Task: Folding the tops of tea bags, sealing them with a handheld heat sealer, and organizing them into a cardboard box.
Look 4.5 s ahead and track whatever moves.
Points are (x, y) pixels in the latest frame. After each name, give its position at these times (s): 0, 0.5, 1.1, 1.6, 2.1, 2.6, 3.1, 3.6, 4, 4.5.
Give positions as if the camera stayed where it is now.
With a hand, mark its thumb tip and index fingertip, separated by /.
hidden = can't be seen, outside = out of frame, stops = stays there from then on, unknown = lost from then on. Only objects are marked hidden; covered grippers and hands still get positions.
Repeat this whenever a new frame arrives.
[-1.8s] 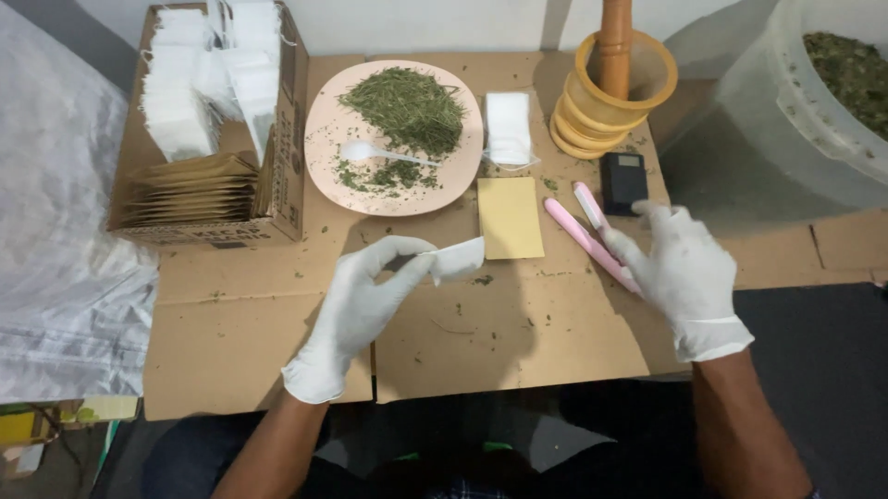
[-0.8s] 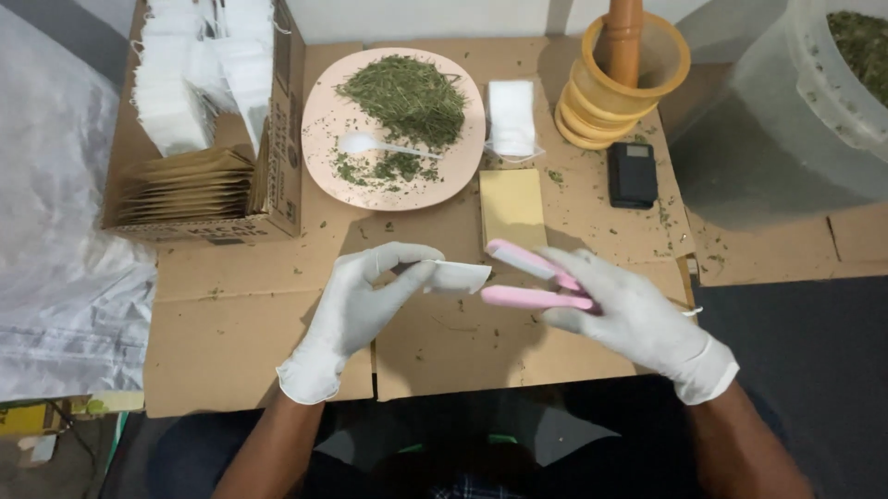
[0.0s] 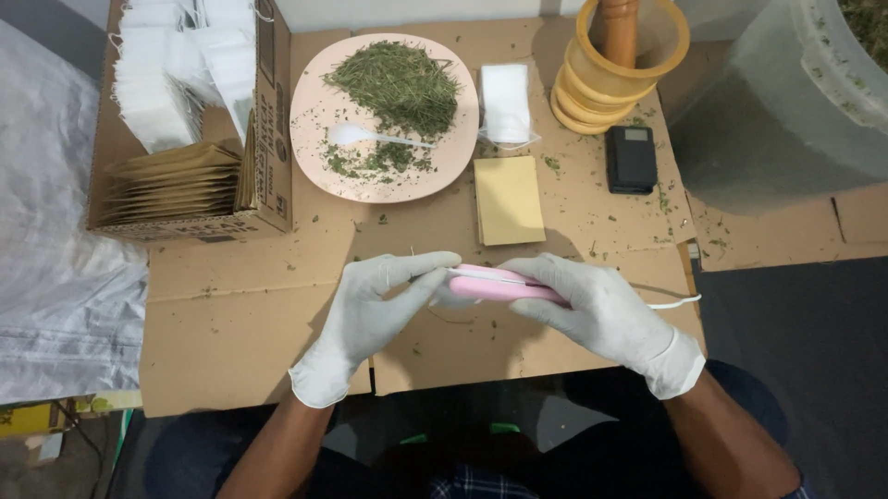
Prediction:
pink handheld heat sealer: (505, 286) (505, 284) (497, 286) (487, 292) stops
left hand: (441, 274)/(456, 255) (440, 270)/(455, 254) (435, 257)/(450, 247) (447, 259)/(459, 244) (443, 256)/(463, 250) (467, 310)/(465, 251) (454, 311)/(458, 278) (459, 301)/(463, 271) (461, 300)/(462, 274) (463, 301)/(460, 282)
right hand: (512, 309)/(499, 271) (516, 306)/(505, 269) (503, 313)/(494, 266) (491, 314)/(483, 270) (496, 308)/(483, 268) (501, 307)/(490, 272) (500, 310)/(487, 278) (496, 310)/(493, 275) (489, 310)/(487, 277) (486, 313)/(478, 283)

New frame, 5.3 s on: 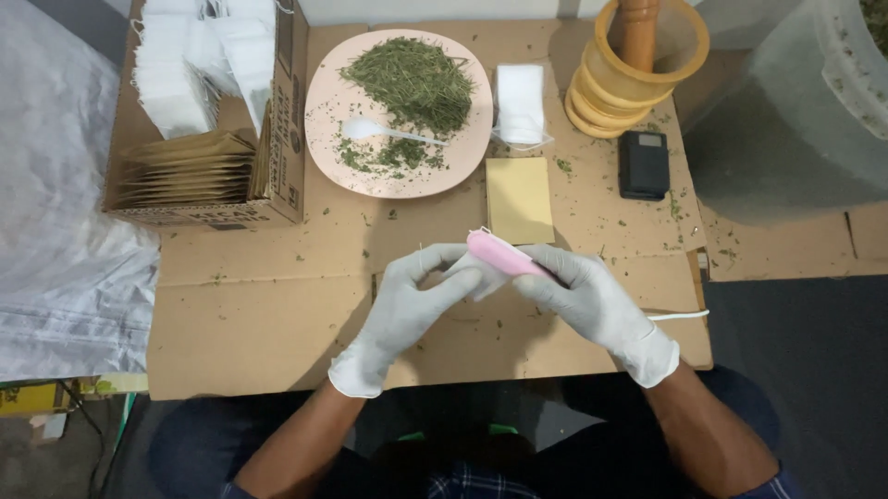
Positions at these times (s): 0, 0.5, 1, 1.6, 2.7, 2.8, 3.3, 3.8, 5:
white tea bag: (480, 281) (482, 282) (482, 283) (477, 277) (448, 275) (448, 275) (450, 275) (473, 281) (474, 281)
left hand: (486, 278)/(487, 260) (481, 283)/(482, 281) (489, 282)/(487, 285) (499, 282)/(493, 269) (494, 286)/(491, 250) (492, 285)/(489, 250) (493, 280)/(488, 253) (495, 281)/(489, 245) (479, 279)/(475, 282)

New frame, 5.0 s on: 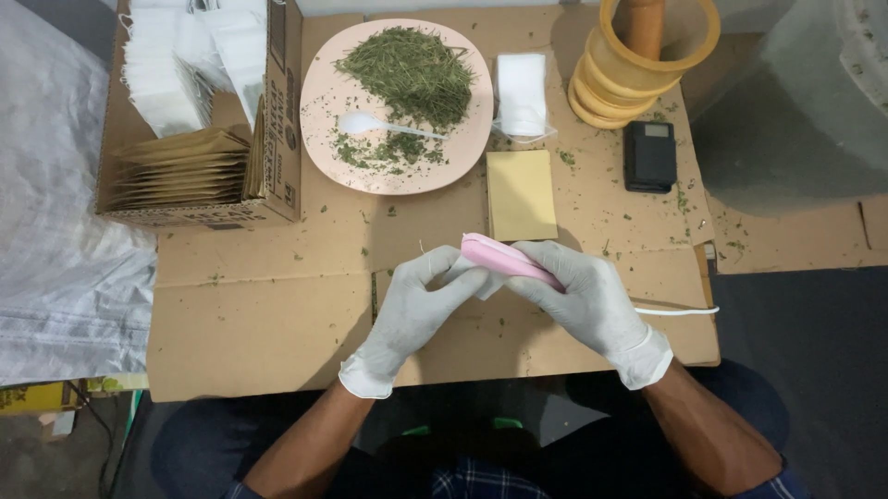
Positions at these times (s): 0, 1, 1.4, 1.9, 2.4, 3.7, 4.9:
white tea bag: (476, 279) (457, 238) (449, 236) (429, 226) (415, 221) (456, 276) (534, 174)
pink handheld heat sealer: (511, 262) (611, 210) (602, 209) (605, 220) stops
kraft paper pouch: (522, 195) (522, 195) (522, 195) (522, 195) (512, 193) (433, 321) (424, 286)
left hand: (480, 277)/(476, 279) (458, 250)/(458, 254) (450, 248)/(450, 251) (428, 237)/(429, 242) (416, 234)/(417, 236) (446, 296)/(448, 294) (425, 273)/(429, 291)
right hand: (503, 283)/(503, 247) (597, 227)/(636, 175) (585, 231)/(624, 182) (518, 250)/(521, 213) (527, 226)/(526, 215) (486, 272)/(460, 267) (522, 201)/(525, 186)

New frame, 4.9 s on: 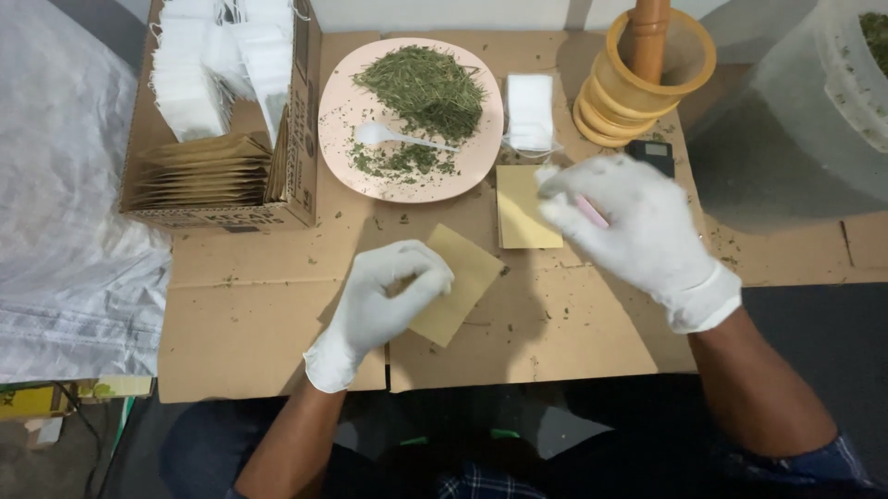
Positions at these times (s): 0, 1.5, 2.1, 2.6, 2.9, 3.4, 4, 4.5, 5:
white tea bag: (552, 183) (484, 301) hidden hidden hidden hidden hidden hidden (538, 209)
kraft paper pouch: (451, 284) (461, 274) (478, 262) (513, 239) (512, 259) (511, 268) (509, 279) (508, 272) (476, 256)
left hand: (447, 274)/(450, 292) (455, 265)/(438, 285) (459, 258)/(447, 269) (507, 261)/(490, 261) (523, 295)/(543, 195) (526, 302)/(543, 209) (514, 309)/(544, 224) (511, 299)/(530, 220) (493, 287)/(474, 226)
right hand: (541, 208)/(543, 195) (466, 271)/(466, 288) (489, 263)/(501, 250) (507, 258)/(508, 248) (524, 260)/(516, 239) (503, 269)/(484, 251) (497, 288)/(472, 247) (499, 262)/(485, 233) (526, 225)/(526, 205)

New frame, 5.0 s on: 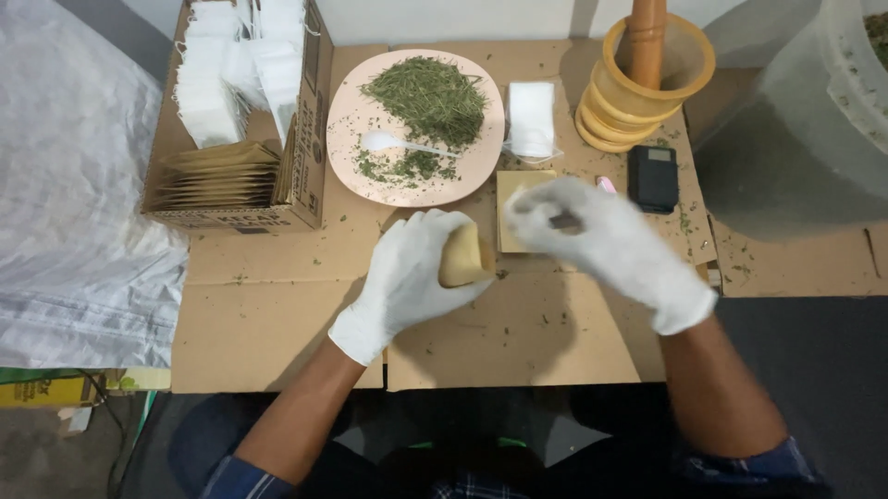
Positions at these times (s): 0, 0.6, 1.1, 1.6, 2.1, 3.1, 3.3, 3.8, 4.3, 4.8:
white tea bag: (524, 212) (520, 242) (507, 227) (495, 210) (475, 210) hidden hidden hidden hidden hidden
kraft paper pouch: (465, 258) (470, 261) (473, 255) (467, 245) (458, 235) (460, 229) (462, 230) (468, 232) (472, 242) (481, 244)
left hand: (485, 289)/(468, 230) (502, 286)/(467, 229) (504, 290)/(468, 215) (502, 271)/(457, 202) (494, 253)/(449, 189) (480, 237)/(455, 196) (479, 236)/(457, 199) (480, 241)/(466, 201) (482, 246)/(470, 215) (497, 251)/(482, 226)
right hand: (511, 227)/(516, 209) (537, 224)/(525, 224) (502, 240)/(509, 199) (491, 227)/(500, 198) (484, 237)/(474, 224) (474, 239)/(474, 220) (471, 248)/(469, 220) (461, 255)/(458, 227) (455, 276)/(459, 259) (465, 275)/(462, 270)

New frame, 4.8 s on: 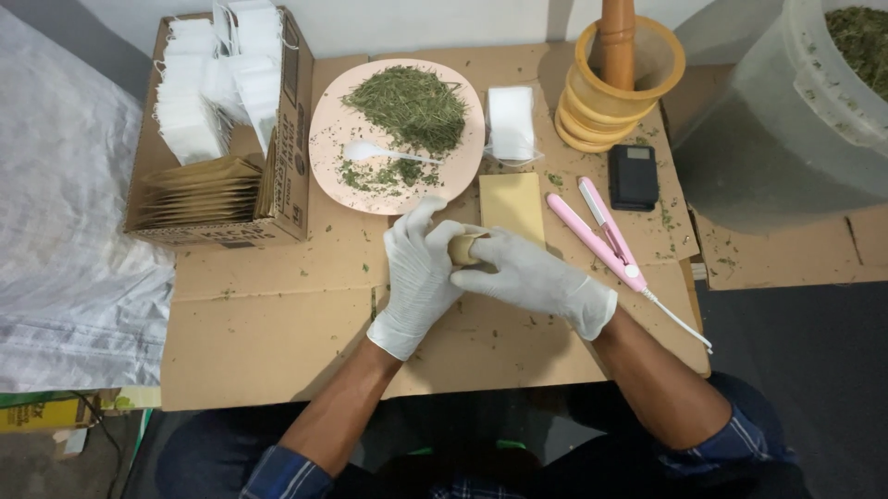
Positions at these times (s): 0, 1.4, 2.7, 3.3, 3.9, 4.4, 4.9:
kraft paper pouch: (466, 248) (447, 252) (426, 235) (470, 268) (463, 298) (452, 293) (445, 303)
left hand: (483, 255)/(465, 231) (432, 261)/(425, 199) (414, 250)/(404, 207) (440, 268)/(456, 252) (437, 263)/(444, 250) (425, 258)/(427, 235) (420, 273)/(431, 256)
right hand: (451, 280)/(449, 275) (461, 277)/(484, 281) (485, 232)/(487, 165) (484, 229)/(509, 239) (460, 263)/(464, 254) (463, 255)/(445, 235) (464, 274)/(447, 229)

